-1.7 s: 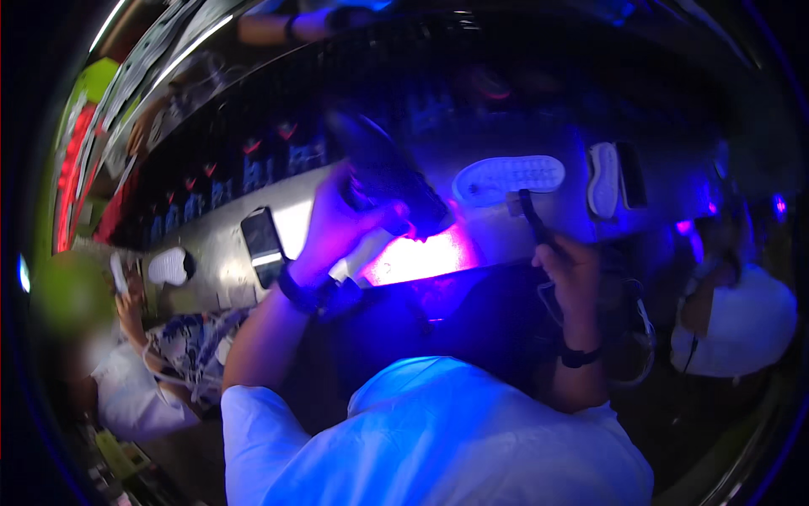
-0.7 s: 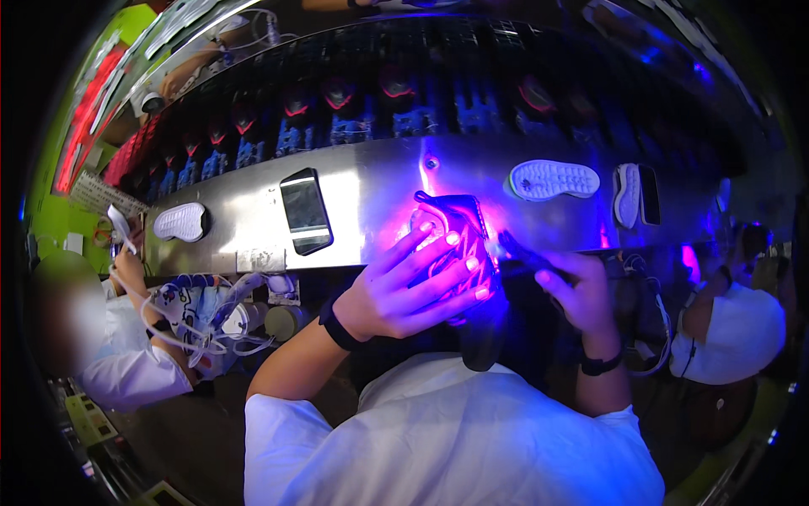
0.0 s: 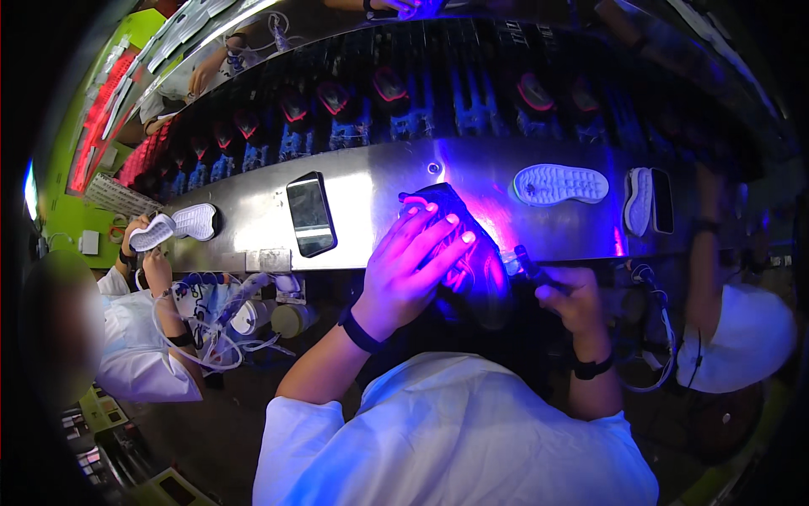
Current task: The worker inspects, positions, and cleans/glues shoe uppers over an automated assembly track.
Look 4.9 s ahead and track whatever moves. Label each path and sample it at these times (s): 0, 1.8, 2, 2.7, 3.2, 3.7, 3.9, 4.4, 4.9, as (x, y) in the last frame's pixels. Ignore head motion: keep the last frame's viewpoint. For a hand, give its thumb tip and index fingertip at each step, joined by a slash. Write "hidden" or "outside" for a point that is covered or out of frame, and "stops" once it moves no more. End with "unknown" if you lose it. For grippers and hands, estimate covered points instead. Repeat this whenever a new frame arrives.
black shoe upper with red trim: (465, 253) (469, 270) (475, 275) (474, 234) (469, 240) (476, 256) (480, 257) (492, 255) (465, 185)
black-handled glue brush: (535, 272) (529, 252) (530, 270) (555, 287) (556, 255) (551, 243) (549, 242) (553, 252) (528, 252)
left hand: (443, 262)/(470, 238) (475, 305)/(479, 271) (479, 298)/(481, 272) (482, 250)/(474, 230) (452, 221)/(470, 232) (443, 245)/(472, 256) (442, 250)/(490, 267) (454, 230)/(494, 240) (464, 188)/(457, 161)
right hand: (535, 291)/(530, 279) (529, 278)/(527, 257) (529, 288)/(528, 267) (558, 307)/(556, 287) (567, 277)/(567, 252) (564, 264)/(562, 234) (553, 262)/(550, 235) (544, 266)/(546, 240) (544, 263)/(545, 242)

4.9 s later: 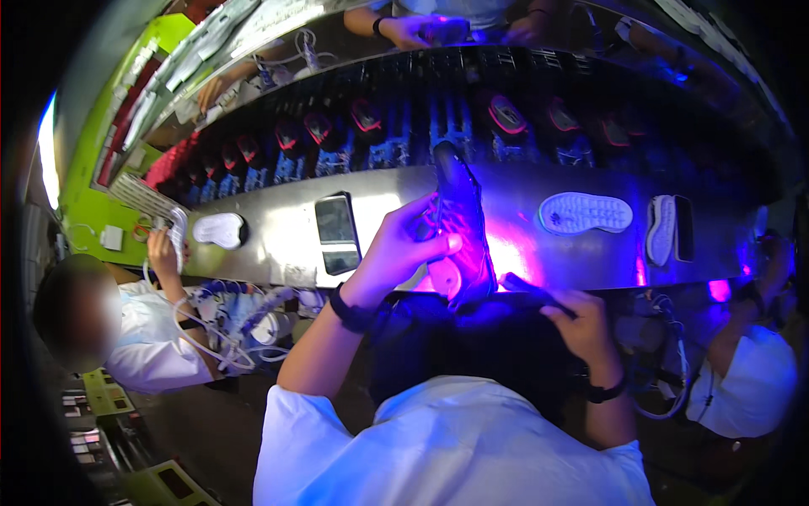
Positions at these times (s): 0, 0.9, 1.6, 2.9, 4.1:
black shoe upper with red trim: (561, 116) (561, 116) (561, 116) (488, 322) (506, 293)
black-handled glue brush: (533, 292) (595, 233) (591, 230) (542, 283) (561, 311)
left hand: (458, 235)/(455, 199) (471, 108)/(458, 108) (501, 104)/(490, 99) (470, 326)/(492, 329) (473, 294)/(505, 270)
right hand: (549, 305)/(553, 282) (591, 262)/(596, 236) (586, 263)/(595, 237) (546, 307)/(549, 285) (562, 329)/(555, 311)

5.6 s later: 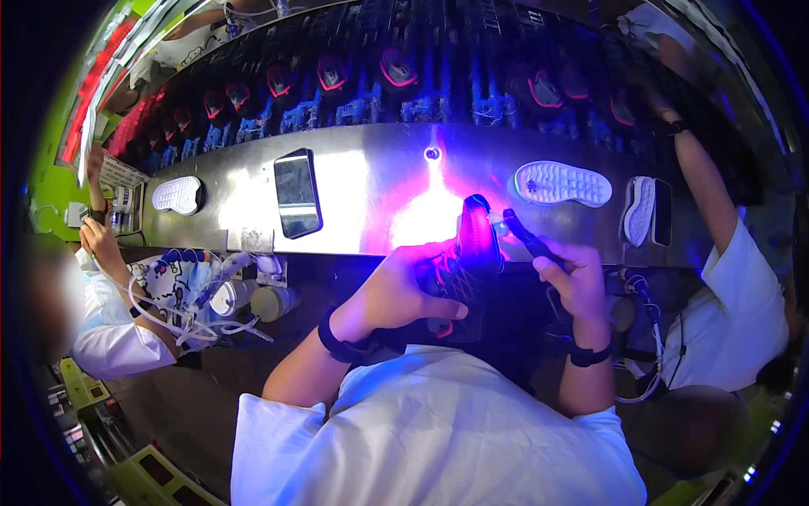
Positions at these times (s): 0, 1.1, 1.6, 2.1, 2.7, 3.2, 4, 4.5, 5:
black shoe upper with red trim: (465, 268) (456, 261) (476, 231) (467, 231) (456, 270) (469, 273) (469, 213) (460, 255) (437, 128)
black-handled glue brush: (528, 239) (535, 292) (555, 280) (557, 274) (540, 260) (542, 263) (567, 230) (562, 283) (589, 256)
left hand: (460, 317)/(471, 254) (460, 281)/(456, 244) (486, 245)/(472, 219) (466, 225)/(465, 217) (416, 252)/(442, 256) (441, 262)/(488, 298) (446, 247)/(455, 180) (442, 274)/(480, 289) (440, 136)/(431, 92)
right hand: (534, 264)/(530, 241) (540, 317)/(537, 294) (560, 298)/(561, 278) (560, 298)/(562, 276) (555, 283)/(556, 251) (541, 279)/(542, 249) (567, 259)/(569, 235) (574, 319)/(583, 277) (578, 280)/(579, 256)

